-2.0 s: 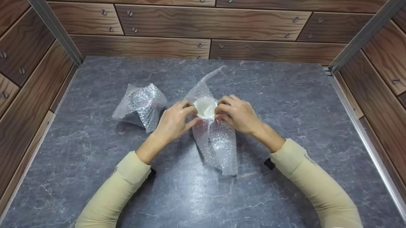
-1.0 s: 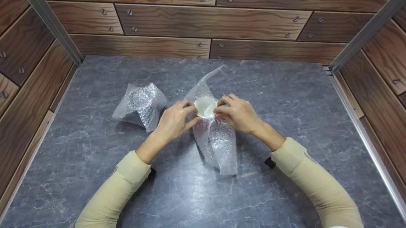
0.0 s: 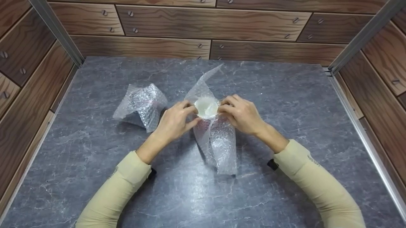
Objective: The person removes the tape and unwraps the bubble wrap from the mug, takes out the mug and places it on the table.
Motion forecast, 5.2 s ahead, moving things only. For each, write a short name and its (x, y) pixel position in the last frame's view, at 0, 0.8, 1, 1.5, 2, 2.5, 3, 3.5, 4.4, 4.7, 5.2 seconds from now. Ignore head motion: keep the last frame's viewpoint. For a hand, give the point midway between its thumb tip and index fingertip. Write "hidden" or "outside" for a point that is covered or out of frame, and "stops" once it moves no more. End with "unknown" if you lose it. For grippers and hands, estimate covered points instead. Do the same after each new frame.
clear bubble wrap sheet: (214, 128) (214, 128) (214, 128) (215, 129) (217, 129) (218, 129) (219, 130) stops
right hand: (224, 115) (231, 114) (232, 114) (238, 114) (244, 114) (250, 117) (247, 120) (244, 121) (242, 121) (245, 119) (255, 116)

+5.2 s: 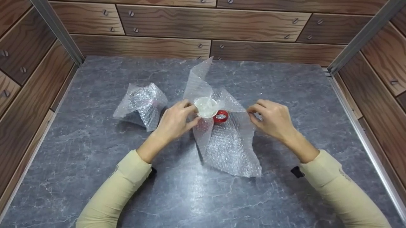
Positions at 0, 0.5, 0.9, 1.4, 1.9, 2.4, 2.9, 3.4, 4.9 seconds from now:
right hand: (255, 116) (263, 115) (266, 117) (266, 118) (266, 121) (266, 126) (266, 127) (262, 125) (250, 133)

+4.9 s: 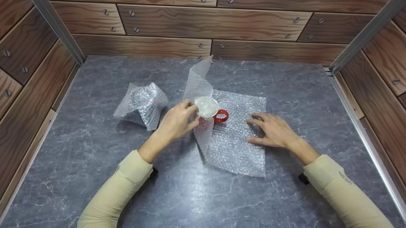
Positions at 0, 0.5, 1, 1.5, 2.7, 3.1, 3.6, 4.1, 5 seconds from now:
red mug with white interior: (207, 113) (211, 113) (220, 113) (227, 113) (235, 114) stops
clear bubble wrap sheet: (226, 128) (228, 128) (232, 128) (234, 130) (237, 131) (237, 132) (236, 131) stops
left hand: (204, 119) (203, 118) (202, 120) (201, 121) (206, 120) (219, 133) (213, 132) (209, 133) (209, 137)
right hand: (251, 133) (256, 134) (264, 135) (270, 136) (273, 140) stops

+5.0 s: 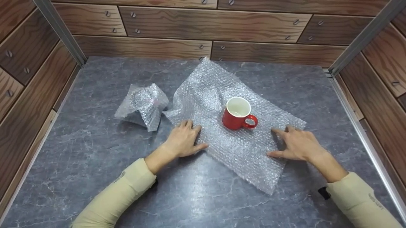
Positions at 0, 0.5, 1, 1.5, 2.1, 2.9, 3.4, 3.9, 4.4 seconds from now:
red mug with white interior: (238, 114) (238, 114) (238, 114) (238, 114) (238, 114) (240, 115) (241, 115) (238, 117) (225, 121)
clear bubble wrap sheet: (233, 131) (233, 132) (233, 132) (233, 132) (233, 132) (233, 132) (233, 132) (233, 132) (239, 125)
left hand: (209, 138) (208, 141) (208, 139) (225, 126) (236, 115) (243, 114) (243, 114) (241, 116) (229, 120)
right hand: (273, 143) (269, 134) (262, 131) stops

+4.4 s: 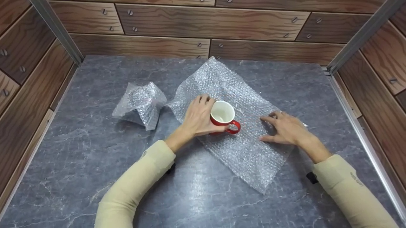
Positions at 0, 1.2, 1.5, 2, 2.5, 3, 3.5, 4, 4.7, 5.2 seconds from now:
red mug with white interior: (223, 117) (188, 137) (171, 147) (146, 159) (123, 167) (110, 181) (102, 194) (96, 211) outside outside
clear bubble wrap sheet: (237, 123) (241, 122) (241, 122) (242, 121) (243, 122) stops
left hand: (227, 118) (194, 139) (179, 149) (154, 159) (134, 167) (121, 180) (113, 191) (107, 208) (96, 208) (93, 195)
right hand: (263, 130) (272, 131) stops

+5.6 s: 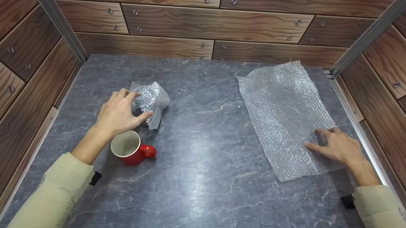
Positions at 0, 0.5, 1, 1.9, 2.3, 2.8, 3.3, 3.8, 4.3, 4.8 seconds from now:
bubble-wrapped dark mug: (147, 104) (138, 115) (130, 125) (119, 142) (123, 141) (129, 140) (132, 141) (139, 142) (147, 143) (157, 145)
left hand: (154, 107) (149, 111) (142, 120) (131, 135) (135, 134) (141, 133) (144, 134) (150, 136) (159, 136) (168, 139)
right hand: (313, 139) (314, 138) (314, 138) (315, 137) (314, 136) (305, 131) (290, 130) (276, 129) (255, 133) (235, 138)

